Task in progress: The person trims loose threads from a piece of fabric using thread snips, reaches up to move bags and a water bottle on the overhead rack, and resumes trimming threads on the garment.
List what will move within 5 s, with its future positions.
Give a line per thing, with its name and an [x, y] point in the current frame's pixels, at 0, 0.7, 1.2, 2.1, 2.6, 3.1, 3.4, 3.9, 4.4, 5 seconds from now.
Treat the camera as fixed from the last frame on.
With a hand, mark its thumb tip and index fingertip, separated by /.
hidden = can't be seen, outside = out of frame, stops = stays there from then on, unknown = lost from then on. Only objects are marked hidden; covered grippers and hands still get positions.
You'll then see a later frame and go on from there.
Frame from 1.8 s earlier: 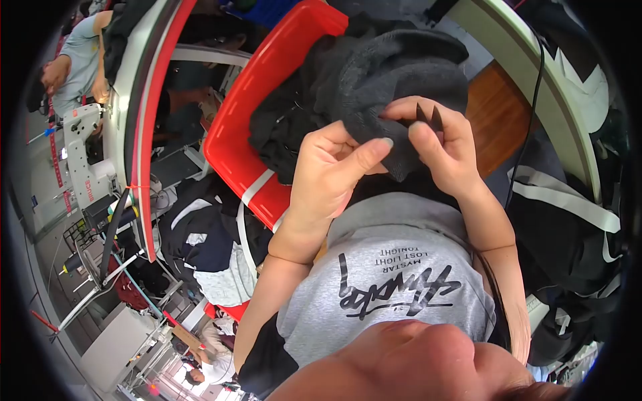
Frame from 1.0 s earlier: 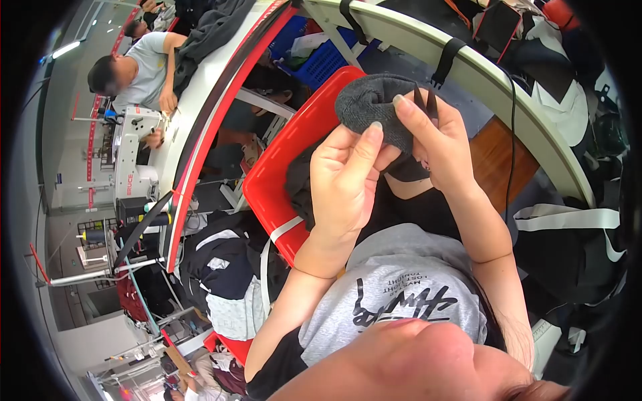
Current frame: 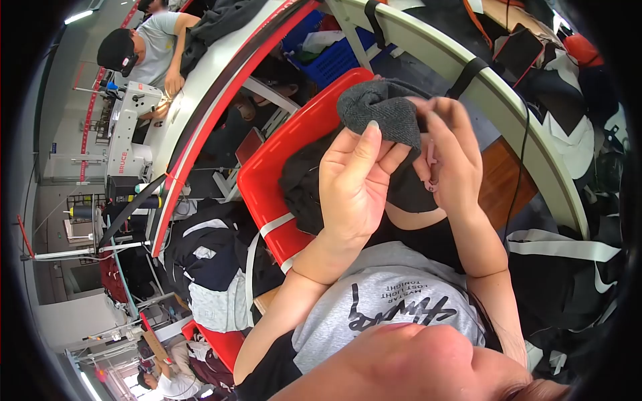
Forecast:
dark gray garment: [386, 118] [384, 97] [402, 109] [431, 169] [426, 166] [421, 163] [424, 162] [427, 160] [439, 148] [448, 128]
thread snips: [430, 155] [403, 131] [429, 125] hidden hidden hidden hidden hidden hidden hidden
left hand: [363, 127]/[381, 103] [359, 106]/[383, 102] [352, 113]/[368, 96] [341, 182]/[362, 157] unknown
right hand: [440, 112]/[426, 107] [392, 125]/[387, 134] [421, 125]/[415, 128] unknown

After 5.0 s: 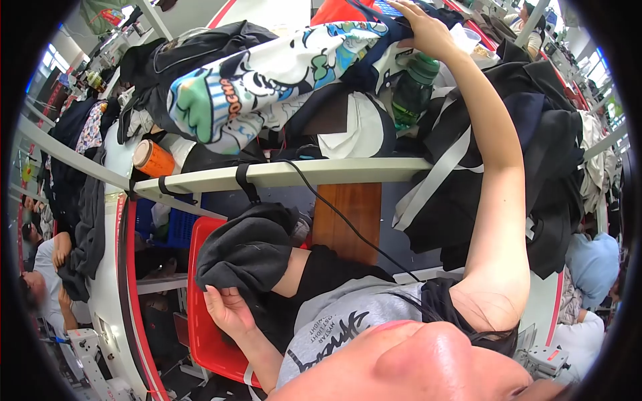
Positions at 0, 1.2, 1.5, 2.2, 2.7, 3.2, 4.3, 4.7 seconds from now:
dark gray garment: [247, 251] [245, 246] [245, 246] [244, 242] [253, 232] [258, 237] [262, 254] [229, 267]
navy and white tote bag: [381, 50] [405, 58] stops
green water bottle: [412, 92] [414, 94] [413, 93] [414, 92] [445, 69] [572, 242] [554, 320] [554, 320]
left hand: [206, 291]/[209, 274] [199, 281]/[202, 269] [199, 280]/[205, 266] [200, 274]/[205, 260] [201, 265]/[209, 250] [200, 250]/[210, 241] [210, 264]/[219, 258] [208, 292]/[211, 282]
right hand: [415, 41]/[396, 2] [412, 71]/[440, 49] [416, 66]/[434, 45] [413, 72]/[445, 63] [464, 37]/[500, 29] unknown

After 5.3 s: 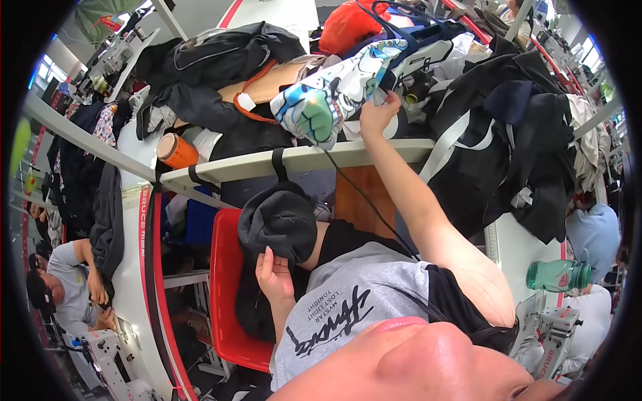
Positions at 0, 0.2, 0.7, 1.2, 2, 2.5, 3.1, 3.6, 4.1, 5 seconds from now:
dark gray garment: [277, 224] [278, 223] [279, 217] [285, 208] [277, 227] [269, 259] [295, 238] [320, 255] [323, 254] [302, 255]
thread snips: hidden hidden hidden hidden [511, 128] [452, 156] [385, 236] [345, 238] [325, 221] [303, 233]
cartoon-print fabric bag: [336, 92] [330, 93] [339, 97] [542, 69] [542, 92] hidden hidden hidden hidden hidden
navy and white tote bag: [416, 55] [420, 51] [421, 45] [420, 51] [405, 126] stops
left hand: [265, 249]/[269, 245] [264, 249]/[268, 245] [262, 242]/[265, 234] [270, 233]/[274, 228] [258, 246]/[261, 236] [247, 270]/[248, 258] [262, 234]/[266, 222] [297, 238]/[297, 231] [295, 223]/[303, 222] [277, 230]/[286, 240]
right hand: [361, 93]/[388, 90] [371, 75]/[403, 85] [385, 70]/[395, 71] [457, 62]/[464, 65] [497, 114]/[502, 112] [458, 141]/[459, 133] [370, 250]/[359, 234] [345, 242]/[329, 227] [323, 227]/[315, 213] [304, 240]/[295, 226]

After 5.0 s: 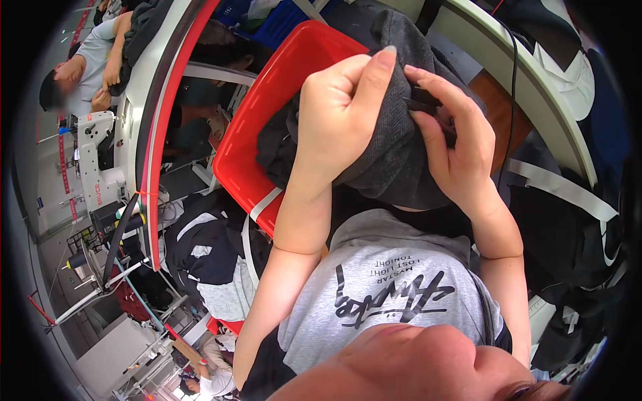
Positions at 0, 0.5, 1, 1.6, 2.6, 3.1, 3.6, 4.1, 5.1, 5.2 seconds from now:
dark gray garment: [396, 135] [398, 131] [399, 110] [393, 108] [393, 91] [391, 88] stops
thread snips: [427, 104] [421, 106] [422, 90] [414, 91] [413, 96] stops
left hand: [391, 61]/[390, 89] [389, 108]/[390, 89] [384, 83]/[385, 85] [377, 80]/[381, 86] [367, 57]/[362, 97] [369, 59]/[364, 97] [371, 61]/[366, 97] [372, 62]/[366, 97] [370, 67]/[381, 88] [372, 67]/[376, 91]
right hand: [417, 114]/[426, 82] [413, 115]/[420, 86] [413, 99]/[420, 66] [407, 102]/[411, 69] [405, 107]/[412, 78] [405, 108]/[412, 78] [407, 106]/[411, 78] [407, 107]/[412, 78] [403, 105]/[411, 74] [403, 104]/[412, 74]

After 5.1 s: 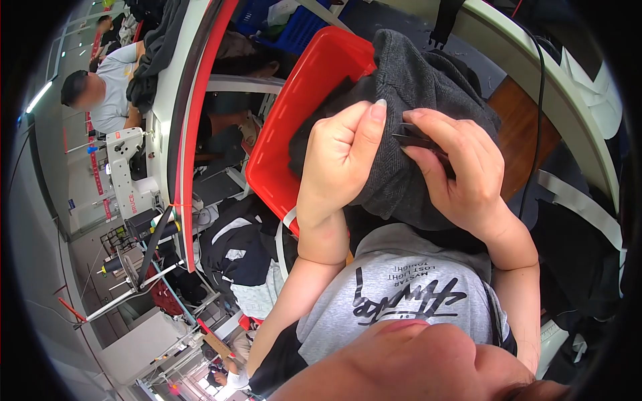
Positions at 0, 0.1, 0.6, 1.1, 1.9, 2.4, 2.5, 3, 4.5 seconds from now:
thread snips: [419, 139] [419, 138] [418, 137] [416, 139] [432, 131] [421, 130] stops
left hand: [376, 108]/[392, 125] [378, 108]/[387, 130] [390, 109]/[376, 143] [387, 111]/[383, 142] [365, 104]/[381, 129] [370, 111]/[380, 121] [372, 111]/[380, 123] [373, 111]/[381, 119] [383, 110]/[383, 135]

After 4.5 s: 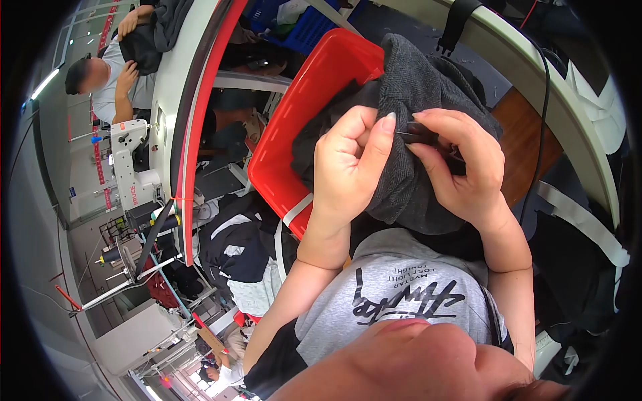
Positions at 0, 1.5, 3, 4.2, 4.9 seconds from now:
dark gray garment: [406, 128] [391, 148] [367, 210] [391, 213] [389, 208]
thread snips: [421, 134] [421, 182] hidden [451, 159] [458, 242]
left hand: [388, 117]/[386, 141] [388, 177]/[388, 155] [387, 197]/[371, 167] [403, 171]/[389, 142] [368, 184]/[366, 199]
right hand: [416, 146]/[422, 119] [410, 158]/[395, 145] [398, 138]/[396, 132] [410, 178]/[354, 109] [434, 230]/[415, 187]

